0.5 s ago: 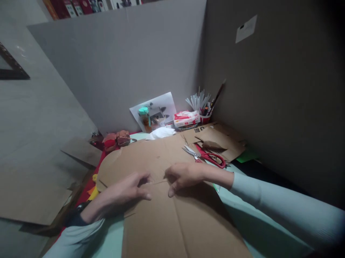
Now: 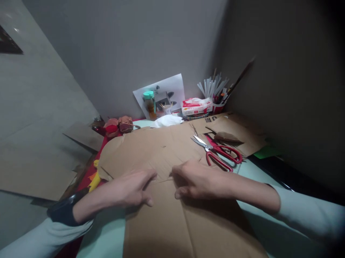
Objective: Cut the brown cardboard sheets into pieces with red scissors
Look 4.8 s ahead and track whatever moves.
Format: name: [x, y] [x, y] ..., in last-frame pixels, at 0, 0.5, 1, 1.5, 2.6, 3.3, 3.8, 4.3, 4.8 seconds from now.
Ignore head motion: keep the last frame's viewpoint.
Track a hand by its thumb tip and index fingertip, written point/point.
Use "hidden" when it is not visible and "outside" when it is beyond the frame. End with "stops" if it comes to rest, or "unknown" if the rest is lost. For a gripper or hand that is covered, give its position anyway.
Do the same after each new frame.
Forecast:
creased brown cardboard sheet: [178, 220] [177, 230] [174, 242] [177, 257] outside [192, 242] [200, 224] [190, 219] [184, 223]
left hand: [153, 202]/[149, 187] [158, 204]/[154, 192] [150, 214]/[153, 198] [148, 222]/[160, 209] [186, 232]/[192, 205] unknown
right hand: [178, 197]/[179, 187] [176, 208]/[181, 196] [170, 211]/[171, 203] [174, 212]/[166, 211] unknown

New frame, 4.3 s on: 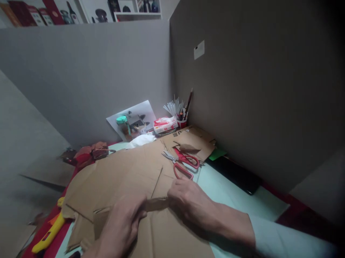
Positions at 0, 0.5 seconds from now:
creased brown cardboard sheet: [159, 234] [152, 239]
left hand: [142, 207]/[140, 217] [134, 220]/[137, 218]

